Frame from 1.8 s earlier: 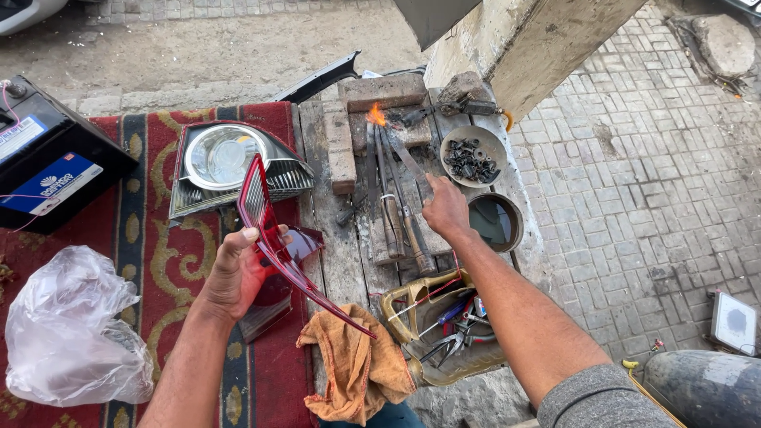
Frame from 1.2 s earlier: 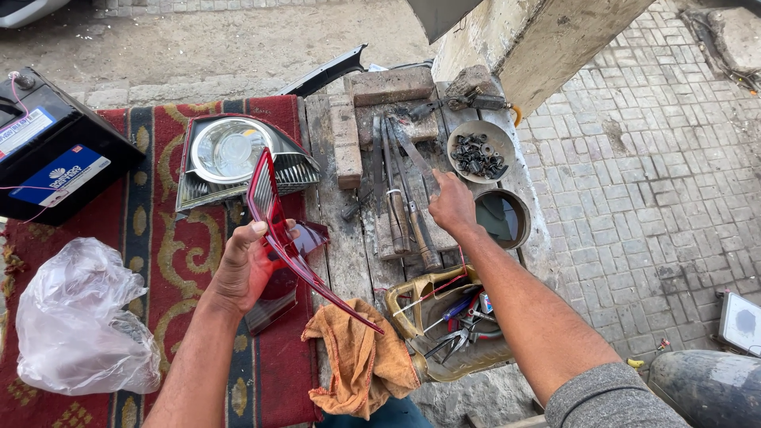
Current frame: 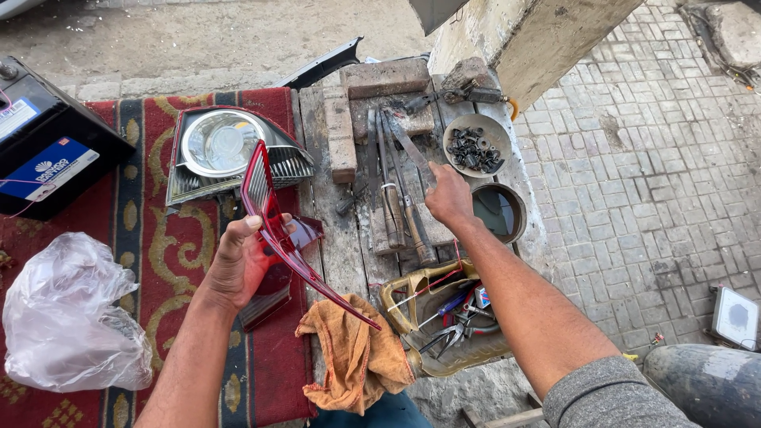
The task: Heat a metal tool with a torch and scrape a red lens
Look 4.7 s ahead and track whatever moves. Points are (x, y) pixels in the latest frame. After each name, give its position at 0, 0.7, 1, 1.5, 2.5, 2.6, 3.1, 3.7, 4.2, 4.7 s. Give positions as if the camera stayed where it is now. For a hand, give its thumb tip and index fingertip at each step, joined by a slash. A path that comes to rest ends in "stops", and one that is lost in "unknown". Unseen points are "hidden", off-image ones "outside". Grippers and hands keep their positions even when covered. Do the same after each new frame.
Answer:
red tail-light lens: (278, 243) (276, 242) (276, 241) (280, 242) (280, 241) (281, 241) (282, 240) (285, 235) (279, 228) (277, 205)
left hand: (258, 220)/(276, 204) (256, 221)/(275, 204) (258, 221)/(275, 205) (259, 220)/(277, 204) (261, 218)/(279, 202) (261, 219)/(279, 203) (264, 218)/(282, 202) (267, 213)/(285, 198) (263, 202)/(279, 190) (260, 175)/(277, 173)

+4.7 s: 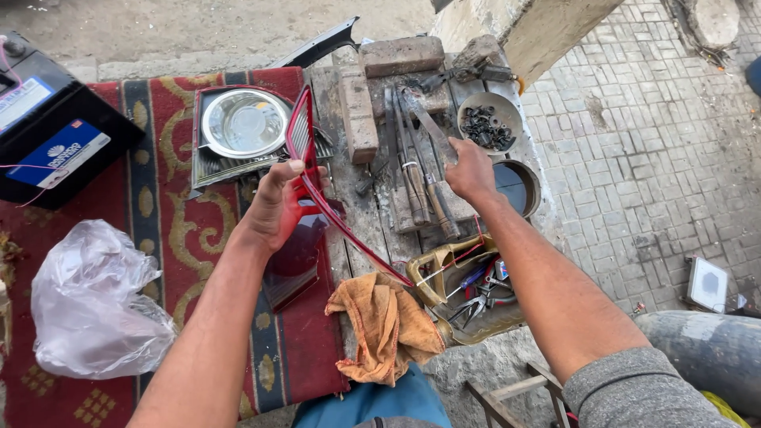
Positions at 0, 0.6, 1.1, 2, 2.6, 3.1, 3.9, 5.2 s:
red tail-light lens: (316, 194) (310, 188) (319, 200) (326, 205) stops
flat metal blade tool: (433, 128) (432, 104) (371, 196) (368, 225) (369, 225) (370, 225) (374, 227) (377, 232)
right hand: (445, 166)/(448, 141) (453, 158)/(448, 132) (442, 250)/(414, 210) (452, 289)/(416, 243) (447, 289)/(417, 244) (450, 293)/(418, 245) (448, 293)/(420, 246) (453, 301)/(424, 252)

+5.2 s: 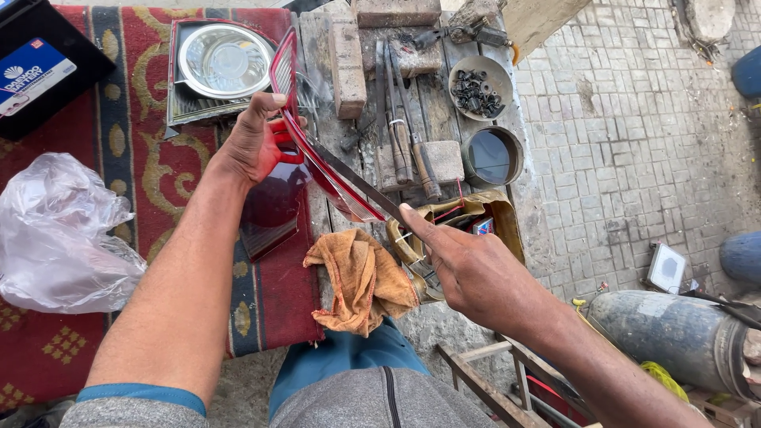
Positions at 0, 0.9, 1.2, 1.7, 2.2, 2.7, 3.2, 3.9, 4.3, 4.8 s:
red tail-light lens: (309, 152) (313, 154) (314, 155) (313, 155) (314, 155) (315, 155) (320, 157) (332, 154) (323, 151) (337, 152)
flat metal blade tool: (359, 182) (363, 191) (363, 193) (367, 194) (370, 194) (373, 196) (381, 197) (455, 108) (430, 68) (422, 82)
left hand: (279, 103)/(294, 102) (286, 103)/(298, 103) (286, 103)/(298, 104) (287, 103)/(299, 104) (292, 102)/(299, 107) (293, 103)/(300, 106) (303, 103)/(304, 109) (320, 109)/(325, 109) (317, 115)/(323, 110) (328, 114)/(335, 103)
right hand: (432, 256)/(407, 205) (441, 266)/(414, 211) (441, 268)/(415, 214) (445, 269)/(417, 214) (451, 273)/(423, 220) (454, 275)/(423, 222) (458, 277)/(430, 223) (462, 162)/(457, 132) (435, 120)/(438, 95) (421, 123)/(418, 112)

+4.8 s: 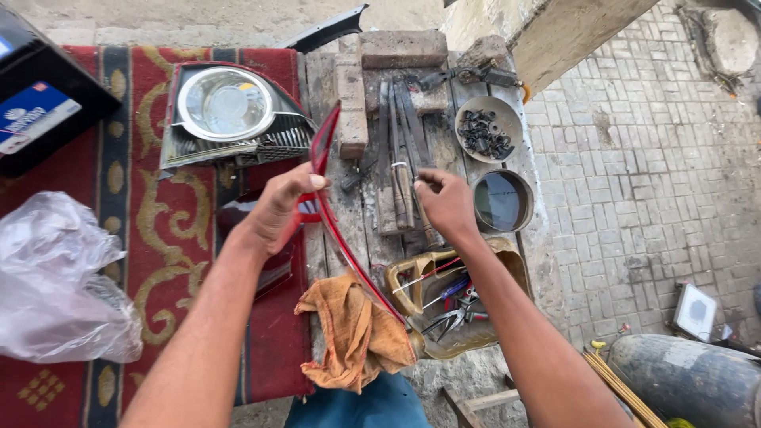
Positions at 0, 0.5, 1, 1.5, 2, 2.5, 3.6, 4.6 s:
red tail-light lens: (327, 216) (334, 241) (334, 253) (333, 253) (322, 258) (317, 242) (318, 222) (341, 220)
left hand: (318, 182)/(327, 166) (333, 201)/(345, 172) (331, 208)/(342, 176) (332, 211)/(340, 175) (325, 220)/(338, 186) (310, 203)/(329, 177) (297, 189)/(323, 164) (324, 177)/(330, 161)
right hand: (415, 185)/(413, 172) (343, 245)/(338, 231) (343, 245)/(341, 239) (342, 252)/(336, 245) (393, 208)/(391, 206) (403, 238)/(401, 230) (373, 248)/(360, 261) (373, 247)/(365, 271)

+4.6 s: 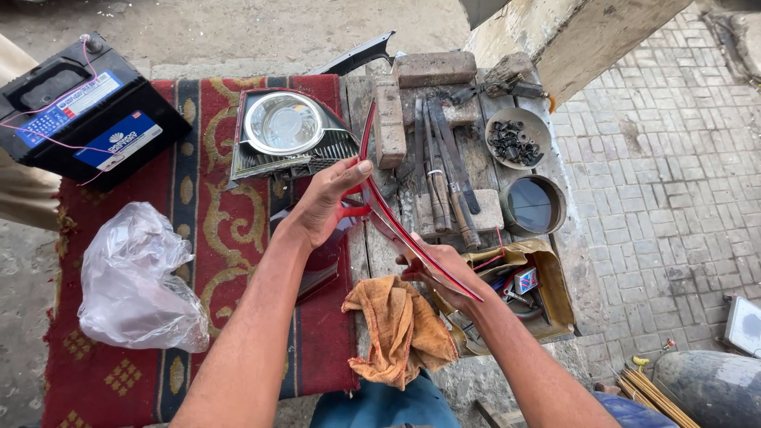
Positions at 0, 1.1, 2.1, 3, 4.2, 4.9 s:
red tail-light lens: (380, 208) (365, 206) (367, 202) (361, 202) (359, 220) (359, 215)
flat metal blade tool: (453, 155) (453, 155) (457, 140) (461, 137) (390, 203) (389, 200)
left hand: (368, 164)/(369, 156) (356, 173)/(361, 164) (359, 171)/(362, 162) (352, 168)/(359, 160) (348, 164)/(352, 162) (345, 161)/(354, 162)
right hand: (409, 233)/(402, 257) (438, 223)/(439, 227) (466, 179)/(467, 171) (463, 178)/(467, 165) (438, 281)/(433, 250) (430, 280)/(427, 247)

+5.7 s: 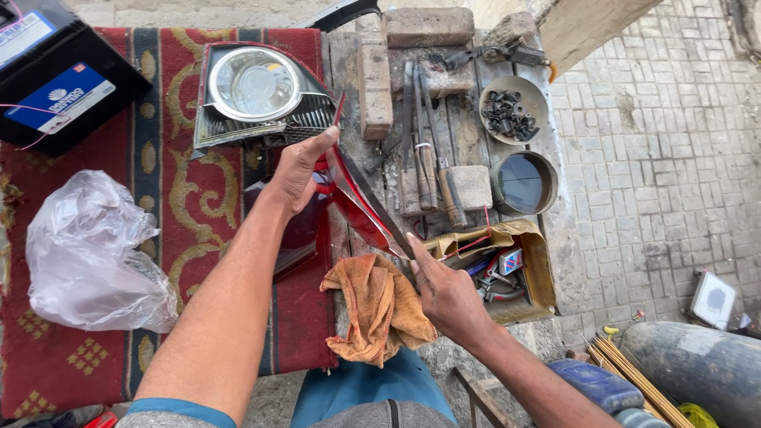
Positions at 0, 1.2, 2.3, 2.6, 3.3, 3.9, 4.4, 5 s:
flat metal blade tool: (376, 204) (378, 203) (381, 204) (380, 205) (384, 210) (386, 212) stops
right hand: (415, 267)/(404, 234) (419, 269)/(407, 235) (419, 269)/(407, 237) (420, 268)/(409, 236) (426, 275)/(415, 245) (425, 276)/(415, 244) (429, 277)/(418, 245) (432, 277)/(420, 243)

